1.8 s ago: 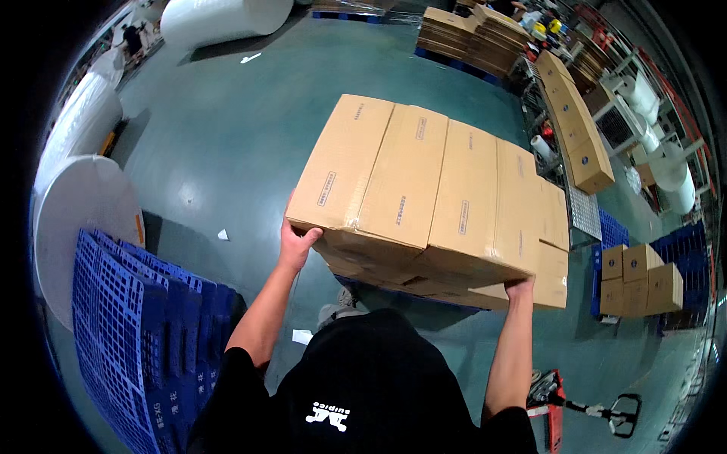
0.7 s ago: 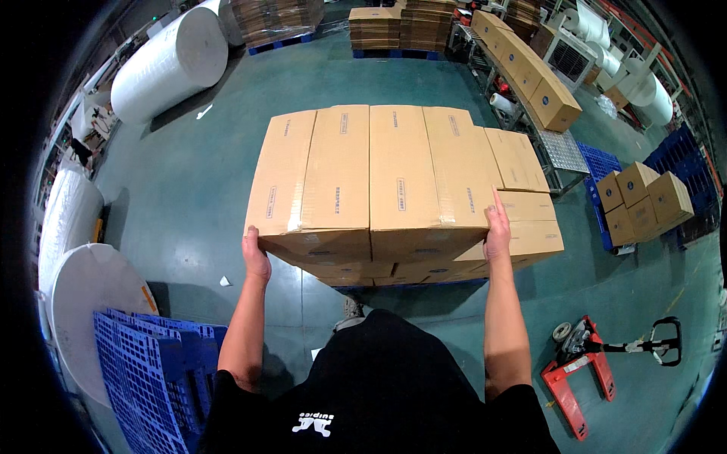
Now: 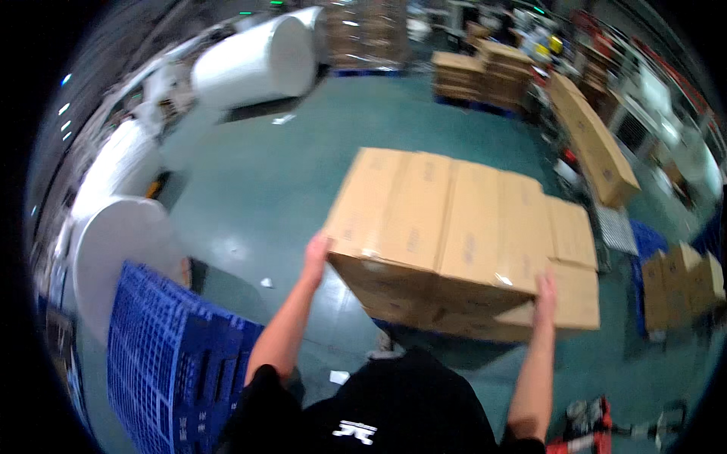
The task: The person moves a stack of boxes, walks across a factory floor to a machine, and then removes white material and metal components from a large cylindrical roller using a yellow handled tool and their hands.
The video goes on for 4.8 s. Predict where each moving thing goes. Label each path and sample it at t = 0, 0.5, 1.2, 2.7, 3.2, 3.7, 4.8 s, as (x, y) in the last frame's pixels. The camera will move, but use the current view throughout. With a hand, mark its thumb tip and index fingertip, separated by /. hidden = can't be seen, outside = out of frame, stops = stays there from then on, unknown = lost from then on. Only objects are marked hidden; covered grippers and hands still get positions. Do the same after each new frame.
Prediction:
long cardboard box: (390, 213) (402, 213) (405, 212) (442, 224) hidden hidden hidden
long cardboard box: (492, 233) (507, 237) (493, 233) hidden hidden hidden hidden
left hand: (328, 239)/(332, 234) (362, 234)/(345, 214) (332, 250)/(323, 235) outside outside outside outside
right hand: (540, 277)/(545, 266) (541, 227)/(555, 215) (543, 227)/(543, 224) (346, 430)/(348, 426) outside outside (159, 443)/(160, 444)

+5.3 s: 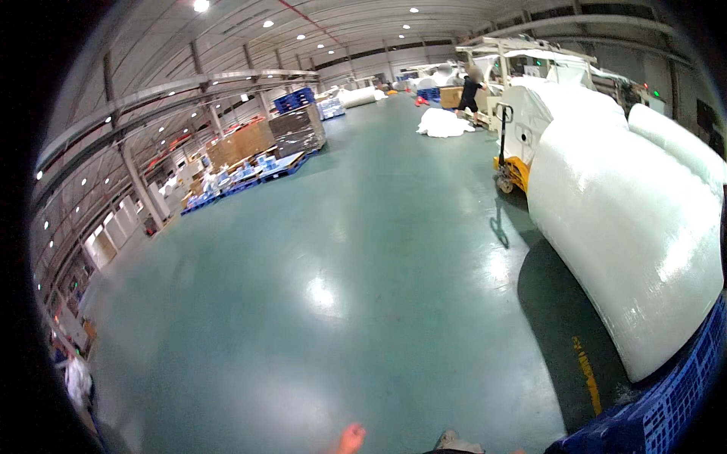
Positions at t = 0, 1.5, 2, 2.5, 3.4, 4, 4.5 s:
left hand: (363, 434)/(360, 429) (382, 244)/(380, 250) (393, 161)/(393, 162) (384, 179)/(384, 182) (398, 149)/(397, 151) (394, 136)/(393, 138) (396, 134)/(396, 135)
right hand: outside (428, 182)/(428, 185) (458, 212)/(458, 213) (415, 139)/(415, 141) (423, 138)/(425, 140) (429, 141)/(430, 141) (417, 125)/(418, 127)

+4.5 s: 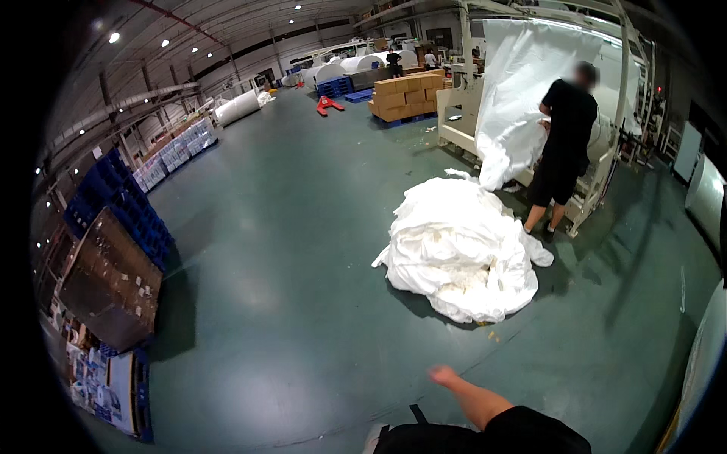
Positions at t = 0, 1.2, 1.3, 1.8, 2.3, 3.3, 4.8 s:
left hand: outside (307, 248)/(308, 252) (308, 238)/(309, 242) (312, 168)/(313, 168) (335, 160)/(335, 163) (360, 129)/(360, 131) (418, 104)/(417, 105)
right hand: (428, 373)/(429, 371) (349, 189)/(351, 191) (345, 172)/(347, 174) (385, 221)/(386, 226) (369, 132)/(370, 134) (395, 129)/(396, 132) (444, 99)/(443, 101)

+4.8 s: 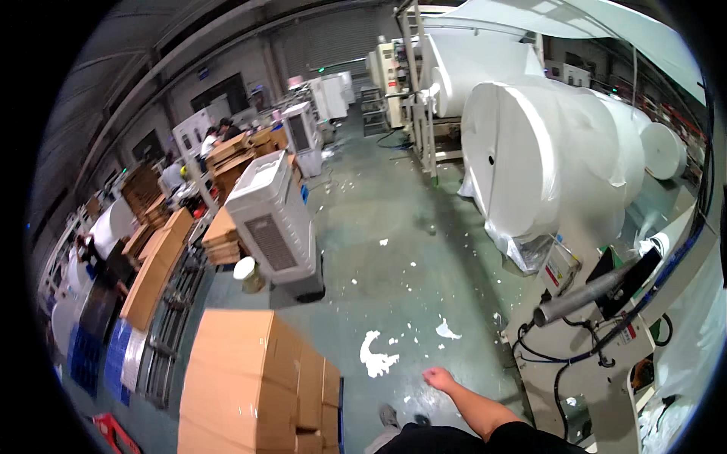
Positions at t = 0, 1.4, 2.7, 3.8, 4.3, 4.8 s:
yellow-handled hook wrench: hidden hidden (640, 255) (661, 297) (652, 259) (629, 253)
torn strip of white material: hidden (636, 236) (636, 236) (644, 291) (648, 265) (626, 276)
left hand: outside (409, 235)/(408, 238) (530, 256)/(528, 257) (533, 262)/(532, 265) (534, 260)/(533, 265) (528, 257)/(528, 260)
right hand: (422, 375)/(423, 379) (504, 302)/(500, 300) (626, 248)/(628, 257) (654, 291)/(652, 296) (642, 256)/(647, 268) (618, 254)/(619, 259)

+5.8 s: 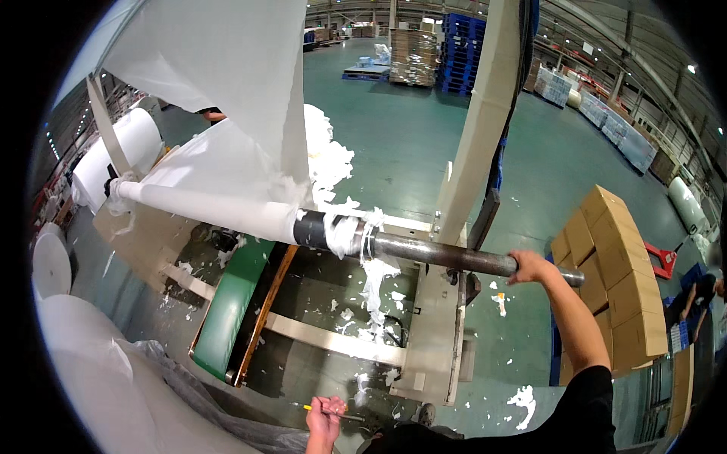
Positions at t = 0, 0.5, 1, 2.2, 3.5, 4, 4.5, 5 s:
yellow-handled hook wrench: (321, 411) (343, 426) (341, 377) (393, 246) (375, 223) (388, 220) (389, 219) (392, 214)
left hand: (311, 398)/(326, 404) (338, 414)/(352, 419) (329, 362)/(342, 365) (359, 404)/(363, 397) (397, 354)/(392, 334) (415, 250)/(416, 243) (415, 259)/(418, 254) (417, 256)/(417, 257)
right hand: (506, 277)/(507, 259) (508, 276)/(504, 262) (453, 306)/(452, 281) (399, 253)/(386, 235) (380, 220)/(379, 215) (393, 214)/(405, 222) (397, 211)/(404, 218) (399, 206)/(408, 216)

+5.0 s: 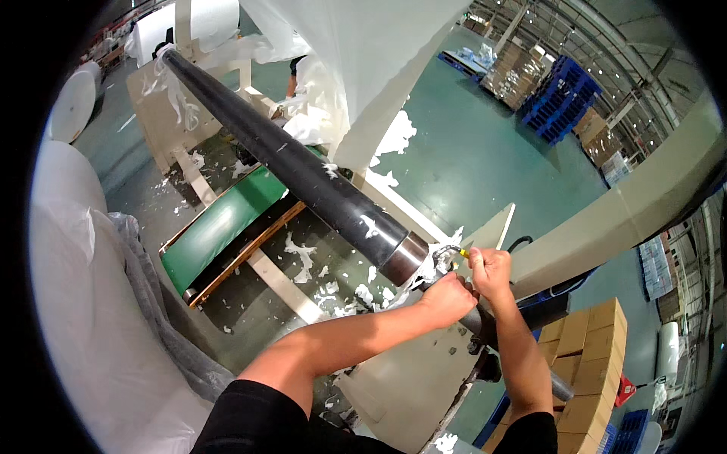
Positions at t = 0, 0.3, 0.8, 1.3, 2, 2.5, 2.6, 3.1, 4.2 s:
yellow-handled hook wrench: (462, 252) (461, 248) (452, 256) (455, 254) (458, 248) (456, 245) (456, 241) (418, 254) (486, 239)
long metal roller shaft: (324, 193) (333, 197) (328, 201) (334, 202) (330, 197) (321, 191) (322, 191) (325, 193) (327, 178)
left hand: (458, 304)/(457, 305) (454, 299)/(455, 300) (457, 303)/(461, 299) (454, 300)/(462, 295) (445, 295)/(447, 293) (456, 296)/(457, 295) (458, 296)/(457, 295) (462, 305)/(464, 295) (273, 439)/(267, 426)
right hand: (475, 250)/(476, 263) (468, 246)/(474, 258) (458, 256)/(474, 269) (458, 254)/(471, 267) (480, 248)/(485, 253) (486, 237)/(483, 236) (479, 224)/(476, 224) (366, 275)/(347, 269) (460, 245)/(461, 235)

